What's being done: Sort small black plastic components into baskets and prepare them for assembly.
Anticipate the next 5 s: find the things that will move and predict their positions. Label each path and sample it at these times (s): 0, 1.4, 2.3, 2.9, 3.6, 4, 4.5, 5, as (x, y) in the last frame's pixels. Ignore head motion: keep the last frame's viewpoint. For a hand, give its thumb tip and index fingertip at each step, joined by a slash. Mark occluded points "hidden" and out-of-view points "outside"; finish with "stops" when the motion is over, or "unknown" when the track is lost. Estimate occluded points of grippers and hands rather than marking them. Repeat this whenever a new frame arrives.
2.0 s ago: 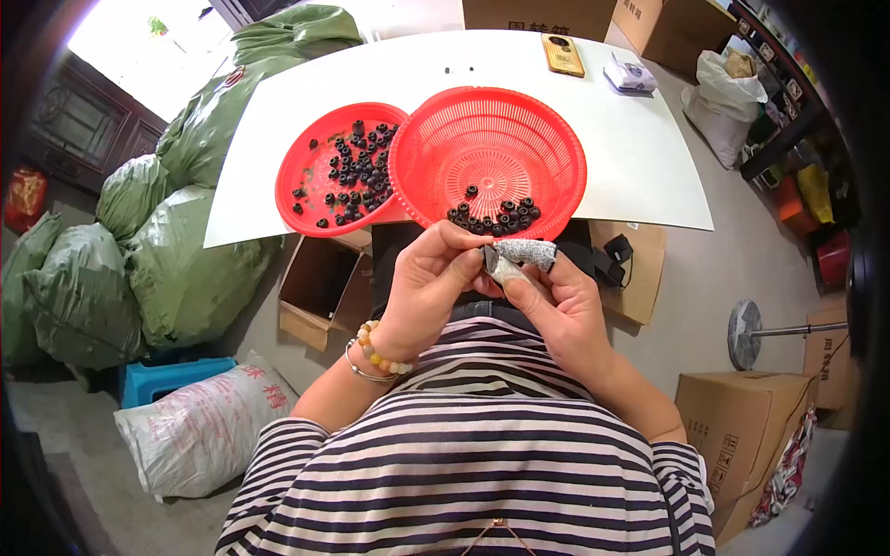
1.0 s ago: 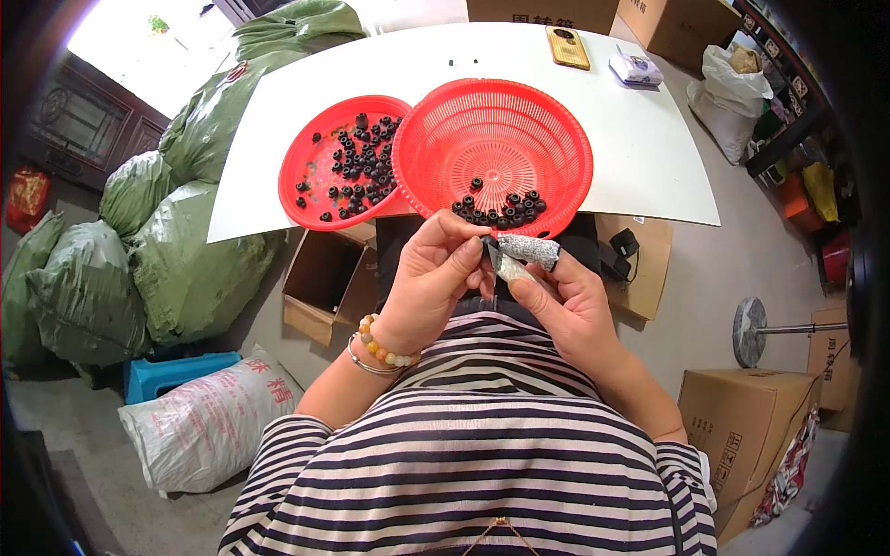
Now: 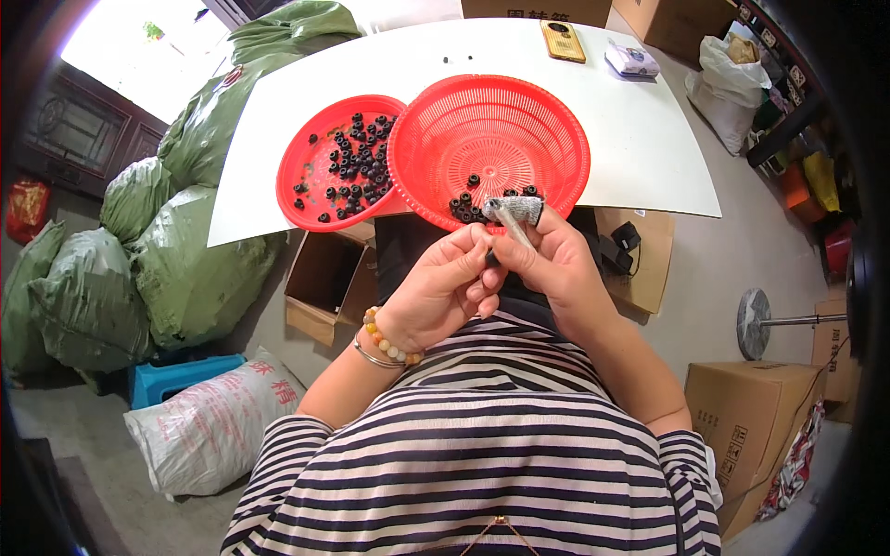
small knife with tape-wrapped handle: (512, 227) (494, 268) (495, 268) (493, 263) (496, 267) (494, 269) (521, 233) (506, 245)
small black plastic cap: (491, 257) (472, 247) (471, 245) (470, 246) (475, 246) (474, 249) (478, 249) (426, 218)
left hand: (481, 242)/(495, 246) (452, 227)/(470, 235) (453, 229)/(465, 237) (454, 226)/(468, 233) (463, 228)/(479, 238) (457, 226)/(480, 241) (466, 232)/(486, 236) (409, 202)/(428, 214)
right hand: (509, 235)/(497, 218) (508, 279)/(493, 245) (511, 282)/(493, 245) (506, 274)/(488, 246) (507, 285)/(494, 243) (506, 282)/(491, 244) (529, 249)/(513, 226) (505, 258)/(494, 237)

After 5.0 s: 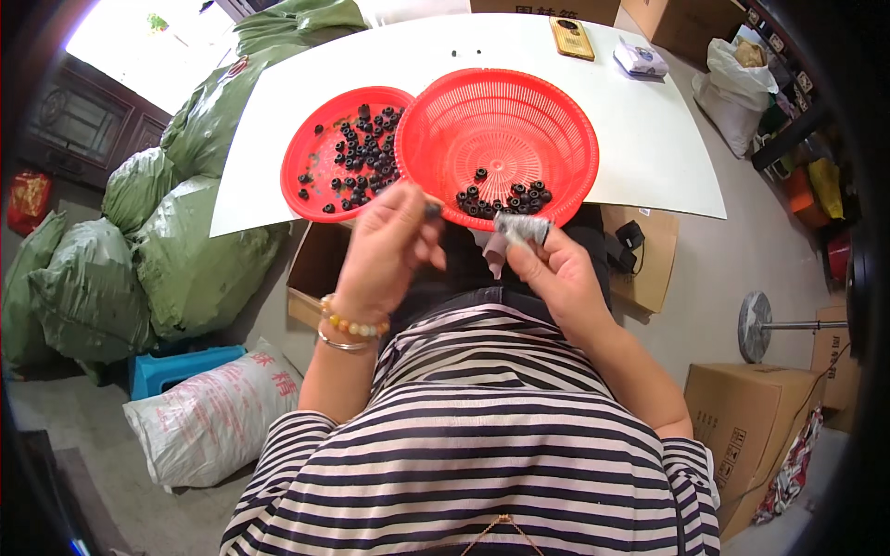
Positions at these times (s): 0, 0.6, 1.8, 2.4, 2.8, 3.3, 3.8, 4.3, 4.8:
small knife with tape-wrapped handle: (513, 239) (490, 282) (495, 276) (505, 262) (507, 266) (504, 270) (507, 276) stops
small black plastic cap: hidden hidden hidden (451, 217) (471, 251) (478, 252) stops
left hand: (416, 193)/(434, 206) (450, 152)/(448, 135) (495, 161)/(486, 153) (441, 220)/(455, 197) (467, 253)/(472, 231) (471, 254)/(480, 241) (477, 262)/(479, 251) stops
right hand: (512, 252)/(500, 230) (488, 294)/(479, 278) (490, 290)/(478, 274) (509, 274)/(496, 250) (514, 283)/(501, 247) (511, 287)/(499, 251) (517, 293)/(502, 259) stops

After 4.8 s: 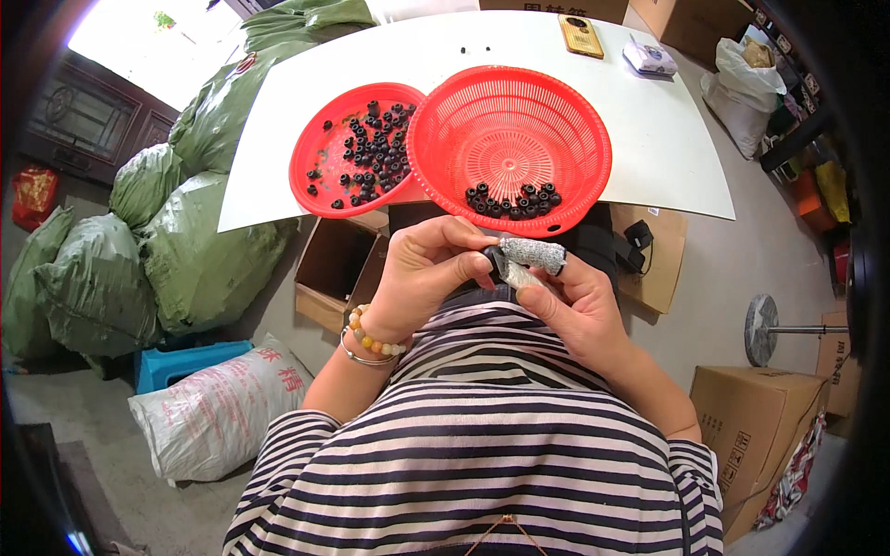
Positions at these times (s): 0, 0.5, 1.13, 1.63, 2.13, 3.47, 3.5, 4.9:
small knife with tape-wrapped handle: (517, 275) (517, 275) (516, 276) (515, 277) (515, 278) (534, 255) (535, 255) (508, 270)
left hand: (484, 261)/(489, 245) (490, 261)/(492, 244) (489, 263)/(492, 245) (490, 266)/(492, 249) (489, 267)/(491, 253) (484, 253)/(494, 244) (484, 253)/(494, 244) (349, 170)/(341, 166)
right hand: (528, 294)/(509, 256) (527, 294)/(511, 255) (525, 294)/(512, 259) (526, 293)/(508, 258) (528, 294)/(509, 263) (549, 261)/(523, 251) (551, 257)/(526, 248) (501, 284)/(493, 268)

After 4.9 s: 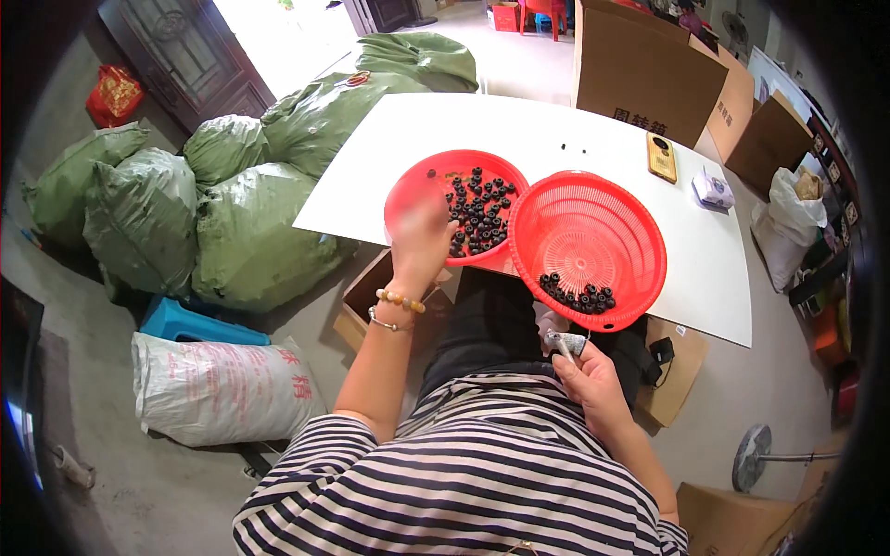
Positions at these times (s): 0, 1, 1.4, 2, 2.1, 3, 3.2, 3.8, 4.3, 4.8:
small black plastic cap: hidden hidden hidden (555, 314) (552, 326) (560, 339) stops
left hand: (450, 223)/(442, 216) (552, 273)/(555, 266) (561, 278)/(558, 268) (553, 314)/(567, 302) (551, 323)/(560, 314) (556, 339)/(559, 331) stops
right hand: (557, 360)/(552, 346) (561, 364)/(552, 350) (559, 365)/(553, 348) (581, 357)/(566, 338) (584, 359)/(569, 337) (577, 370)/(572, 346) stops

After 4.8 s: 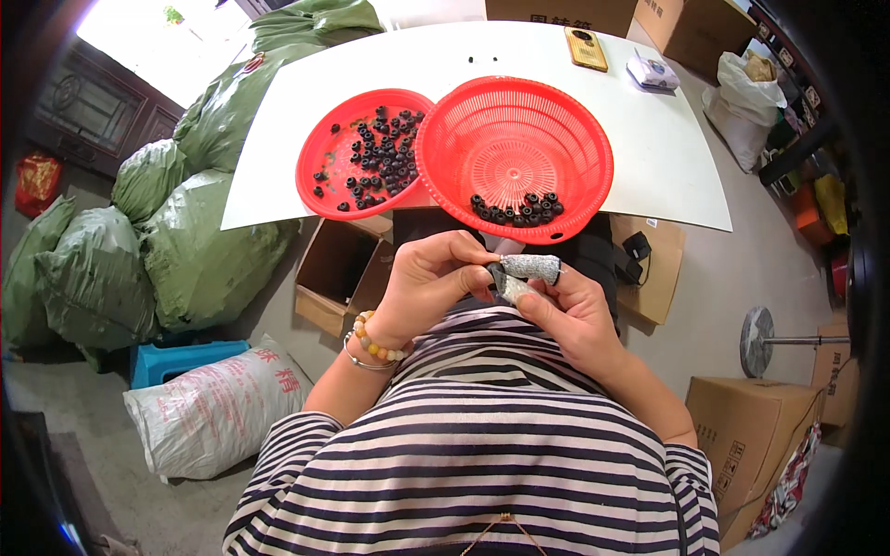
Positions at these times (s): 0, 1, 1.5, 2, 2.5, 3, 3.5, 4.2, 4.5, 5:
small knife with tape-wrapped handle: (513, 288) (536, 264) (527, 265) (512, 273) (532, 277) (562, 249) (569, 240) (572, 249) (587, 256) (572, 261)
small black plastic cap: (494, 270) (523, 269) hidden hidden hidden hidden hidden hidden hidden hidden
small black plastic cap: hidden hidden hidden hidden hidden hidden hidden (500, 163) (519, 235) (512, 240)
left hand: (491, 272)/(493, 265) (513, 290)/(517, 284) (456, 220)/(474, 211) (375, 167)/(369, 155) (506, 206)/(505, 191) (493, 214)/(490, 200) (488, 209)/(495, 206) (492, 154)/(506, 152) (502, 205)/(517, 219) (529, 247)/(526, 248)
right hand: (525, 300)/(509, 271) (547, 277)/(528, 244) (530, 269)/(515, 260) (517, 281)/(504, 274) (516, 281)/(512, 261) (548, 248)/(532, 236) (561, 236)/(539, 236) (563, 253)/(542, 240) (551, 266)/(552, 227) (546, 263)/(539, 246)

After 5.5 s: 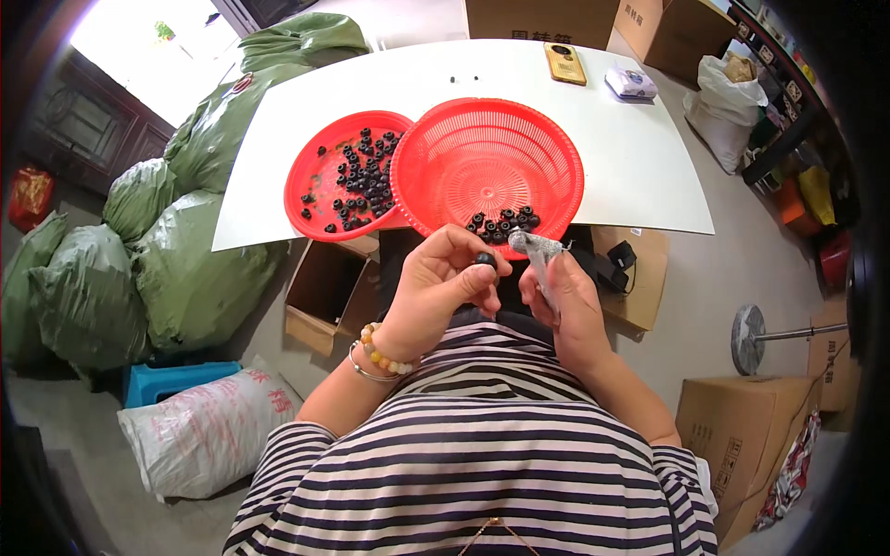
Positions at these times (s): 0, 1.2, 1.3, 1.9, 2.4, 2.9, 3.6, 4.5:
small knife with tape-wrapped handle: (541, 272) (498, 288) (498, 288) (507, 284) (503, 285) (517, 270) (502, 281) (501, 282)
small black plastic cap: (484, 261) (479, 268) (479, 268) (480, 263) (484, 264) (468, 252) hidden hidden
left hand: (485, 268)/(488, 251) (468, 268)/(472, 261) (469, 268)/(471, 262) (464, 256)/(479, 252) (467, 262)/(479, 253) (453, 243)/(475, 238) (345, 201)/(347, 195) (483, 215)/(487, 214)
right hand: (544, 264)/(522, 254) (509, 303)/(494, 271) (509, 303)/(494, 270) (519, 303)/(498, 275) (514, 302)/(500, 272) (526, 271)/(506, 270) (510, 285)/(498, 285) (511, 286)/(494, 283)

